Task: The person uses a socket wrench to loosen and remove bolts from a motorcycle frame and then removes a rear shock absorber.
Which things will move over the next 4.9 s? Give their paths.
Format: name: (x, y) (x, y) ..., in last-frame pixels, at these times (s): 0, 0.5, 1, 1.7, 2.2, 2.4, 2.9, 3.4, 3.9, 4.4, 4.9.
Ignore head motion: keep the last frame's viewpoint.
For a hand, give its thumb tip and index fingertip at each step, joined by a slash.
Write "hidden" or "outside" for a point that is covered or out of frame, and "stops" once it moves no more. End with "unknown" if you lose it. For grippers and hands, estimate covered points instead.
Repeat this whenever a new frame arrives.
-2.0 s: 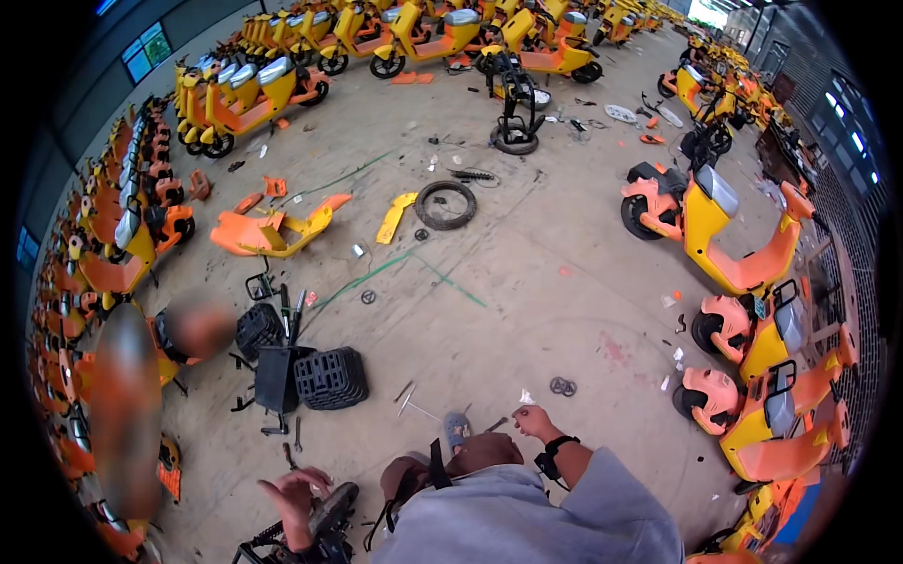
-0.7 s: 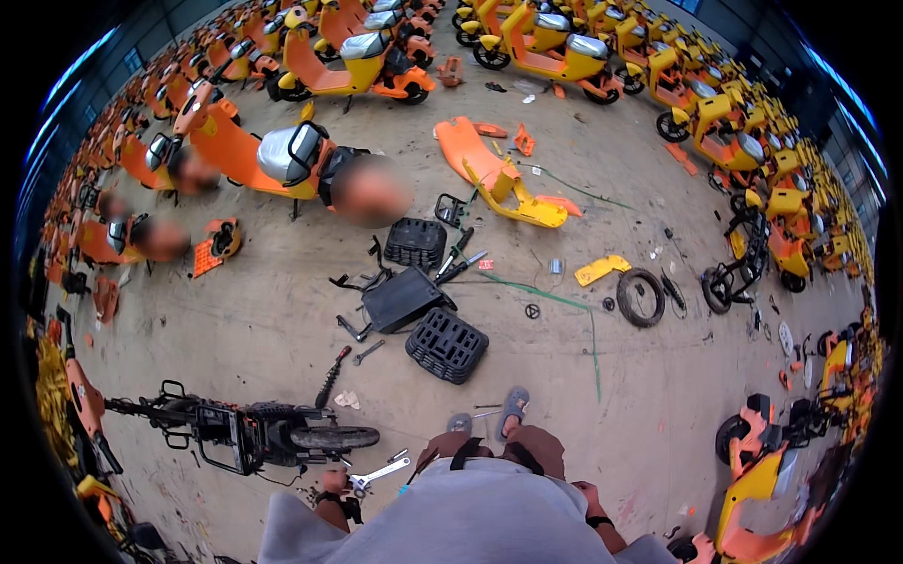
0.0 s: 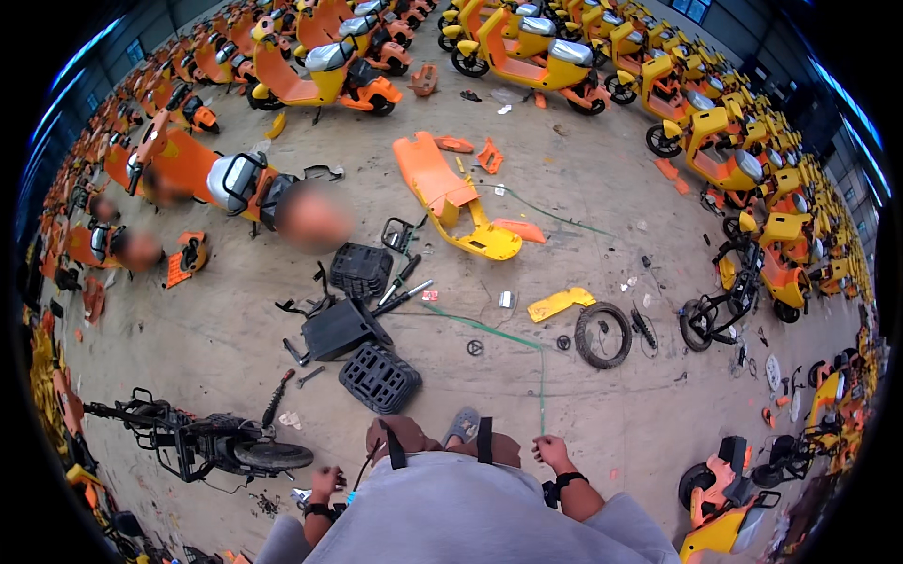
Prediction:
long chrome socket: hidden hidden hidden hidden (398, 239) (398, 239) (403, 232) (407, 233) (413, 235) (402, 320) (392, 429)
left hand: (336, 467)/(340, 472) (349, 412)/(349, 418) (361, 336)/(364, 346) (393, 374)/(400, 383) (440, 313)/(443, 320) (441, 316)/(443, 324) (446, 324)/(451, 332) (474, 364)/(479, 373) (538, 351)/(543, 352) (569, 364)/(571, 360) (599, 416)/(596, 411)
right hand: (543, 439)/(537, 438) (556, 431)/(552, 433) (558, 328)/(556, 334) (451, 228)/(453, 235) (415, 245)/(415, 244) (410, 247)/(406, 246) (408, 240)/(404, 237) (433, 243)/(435, 243) (408, 235)/(414, 241) (413, 261)/(416, 253) (393, 427)/(381, 423)

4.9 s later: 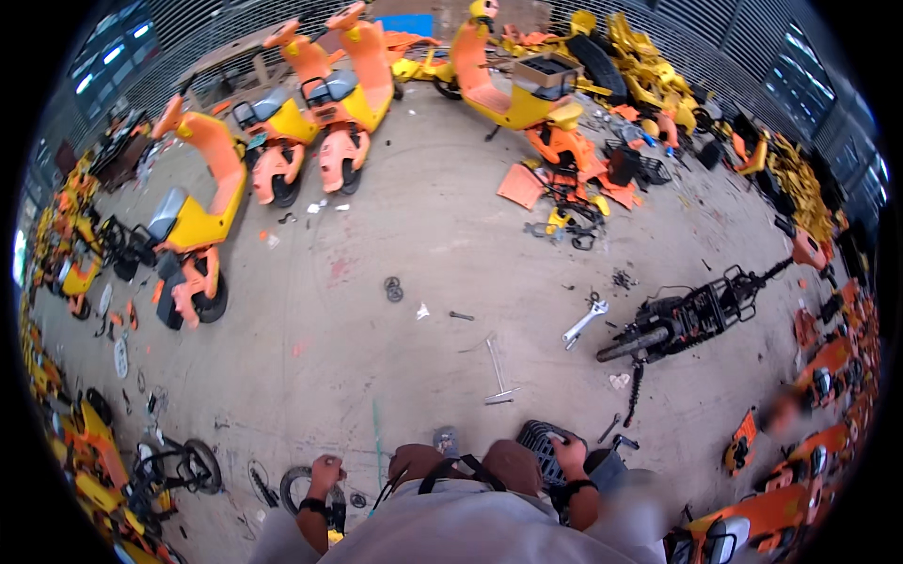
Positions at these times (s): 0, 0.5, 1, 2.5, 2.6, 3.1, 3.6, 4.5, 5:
long chrome socket: (556, 440) (548, 380) (543, 316) (417, 262) (417, 262) hidden hidden hidden hidden
left hand: (339, 459)/(341, 462) (345, 491)/(347, 496) (343, 395)/(344, 397) (374, 494)/(376, 496) (372, 494)/(374, 498) (351, 500)/(358, 501) (349, 487)/(355, 486) (247, 472)/(252, 470) (214, 474)/(219, 474)
right hand: (553, 440)/(562, 436) (542, 380)/(552, 382) (545, 316)/(550, 317) (327, 194)/(282, 185) (251, 231)/(215, 228) (130, 305)/(118, 327) (141, 249)/(144, 254) (202, 326)/(204, 321) (178, 333)/(182, 333)

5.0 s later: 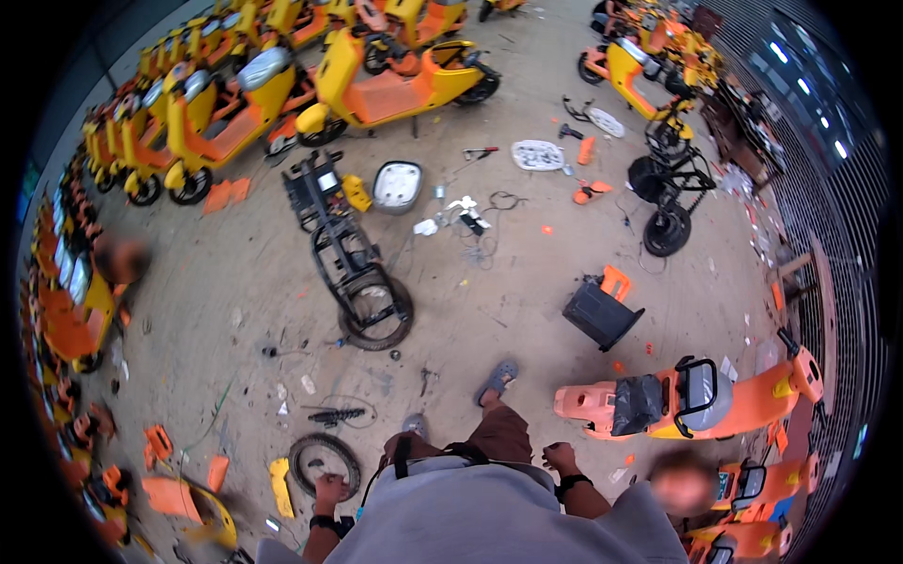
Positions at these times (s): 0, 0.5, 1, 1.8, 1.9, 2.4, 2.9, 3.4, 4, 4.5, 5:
left hand: (341, 476)/(342, 476) (385, 408)/(385, 413) (446, 328)/(444, 332) (466, 221)/(466, 229) (471, 228)/(471, 235) (551, 142)/(547, 147) (540, 171)/(539, 177) (534, 159)/(534, 165) (605, 174)/(604, 181) (599, 183)/(602, 190) (630, 218)/(632, 221)
right hand: (544, 450)/(544, 453) (583, 373)/(575, 384) (602, 365)/(600, 375) (621, 253)/(618, 260) (622, 244)/(619, 251) (654, 198)/(652, 204) (646, 183)/(647, 189) (638, 151)/(640, 157) (587, 134)/(589, 138) (562, 161)/(560, 157) (562, 141)/(564, 141)

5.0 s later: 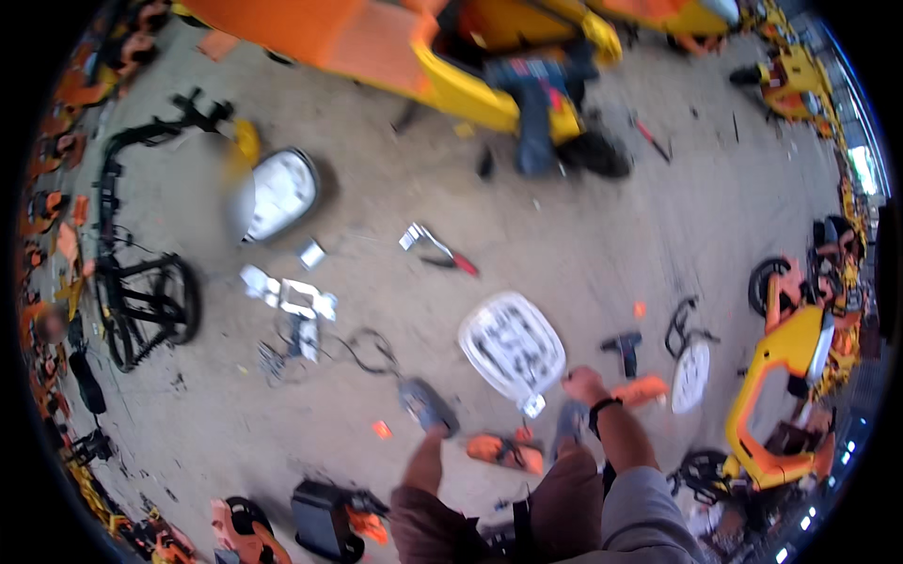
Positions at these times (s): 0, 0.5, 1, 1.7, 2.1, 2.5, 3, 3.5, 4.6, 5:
ratchet wrench with red handle: (446, 250) (446, 250) (449, 240) (412, 287) (212, 456) (142, 546) (143, 548) (112, 509) hidden (109, 493)
short chrome socket: (406, 240) (406, 240) (413, 242) (370, 313) (196, 497) hidden (134, 547) hidden hidden hidden
left hand: outside outside (460, 557)/(468, 556) outside (228, 538)/(227, 525) (139, 545)/(138, 540) (139, 537)/(141, 535) (110, 501)/(114, 498) unknown
right hand: (561, 386)/(569, 383) (471, 306)/(473, 305) (457, 245)/(462, 234) (434, 291)/(430, 275) (233, 446)/(222, 434) (156, 535)/(142, 534) (103, 453)/(102, 445) (94, 457)/(96, 453) unknown

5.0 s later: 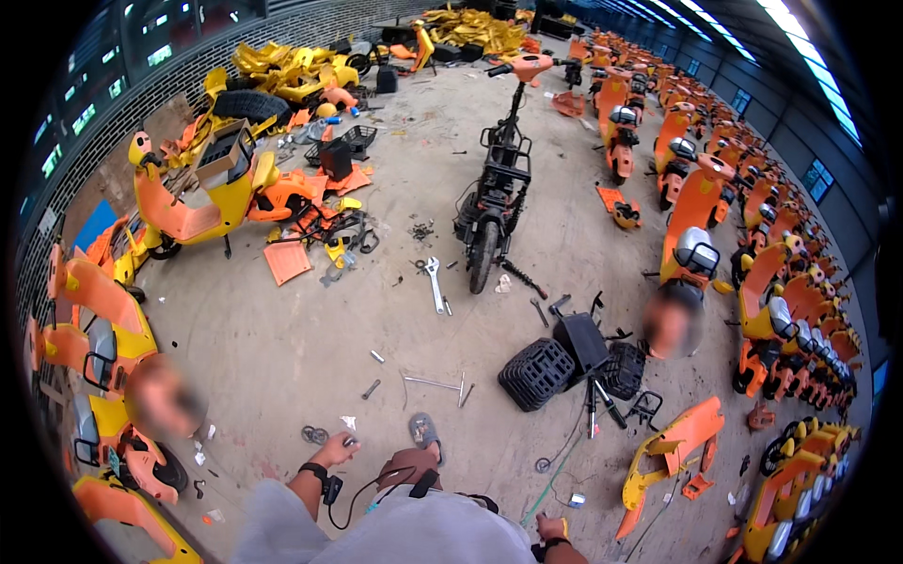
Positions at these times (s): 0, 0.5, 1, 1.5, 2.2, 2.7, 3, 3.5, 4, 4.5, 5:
ratchet wrench with red handle: (347, 443) (351, 447) (357, 492) (357, 445) (431, 296) (424, 286) (424, 284) (436, 270) (532, 238) (544, 230) (530, 202)
chrome socket: hidden hidden hidden hidden (467, 273) (447, 277) (451, 274) (459, 267) (533, 227) (535, 215) (514, 185)
short chrome socket: (512, 486) (540, 440) (478, 362) (392, 320) stops
left hand: (363, 441)/(357, 438) (367, 447)/(352, 446) (371, 482)/(364, 488) (369, 438)/(357, 439) (436, 299)/(430, 269) (415, 277)/(427, 271) (410, 276)/(426, 271) (441, 274)/(442, 259) (528, 244)/(531, 222) (552, 225)/(540, 197) (513, 182)/(513, 185)
right hand: (536, 516)/(539, 527) (541, 440)/(552, 445) (481, 353)/(485, 352) (532, 355)/(524, 352) (471, 276)/(457, 262) (452, 286)/(442, 269) (452, 287)/(442, 263) (460, 275)/(450, 261) (543, 242)/(536, 220) (533, 244)/(530, 231) (530, 190)/(513, 204)

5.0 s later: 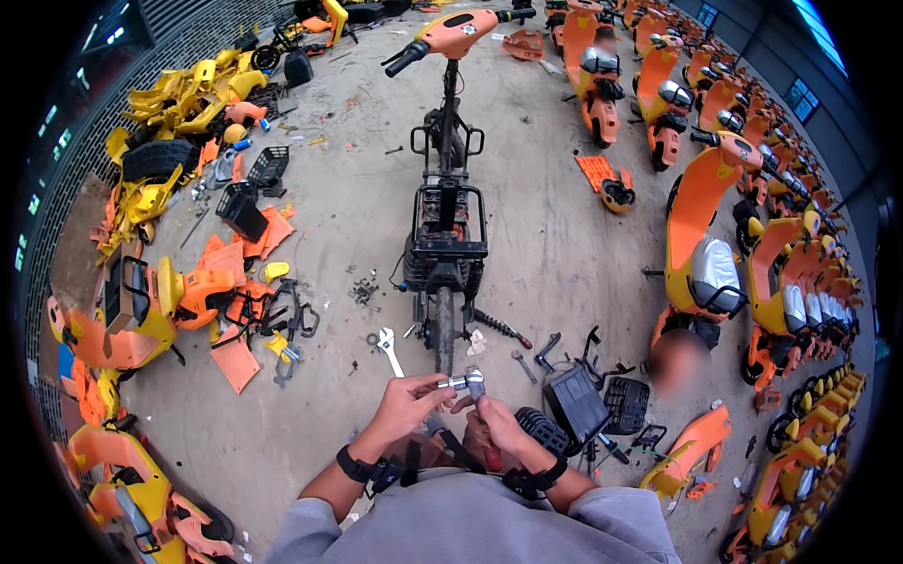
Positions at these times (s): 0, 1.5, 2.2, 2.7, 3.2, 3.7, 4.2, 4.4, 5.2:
ratchet wrench with red handle: (483, 419) (490, 308) (498, 309) (502, 306) (516, 300) (496, 288) (502, 319) (482, 336) (451, 353)
chrome socket: (453, 384) (479, 278) (485, 274) (492, 266) (491, 265) (487, 256) (484, 289) (459, 309) (425, 327)
left hand: (449, 392)/(451, 379) (438, 246)/(438, 251) (447, 244)/(444, 249) (412, 307)/(411, 297) (418, 405)/(417, 401) (470, 356)/(472, 350) (508, 332)/(496, 322) (491, 343)/(486, 334) (465, 361)/(452, 351)
right hand: (481, 400)/(456, 412) (488, 286)/(491, 292) (490, 289)/(494, 294) (495, 285)/(497, 291) (497, 276)/(500, 280) (491, 270)/(488, 268) (492, 303)/(490, 285) (493, 306)/(484, 290) (522, 366)/(531, 363)

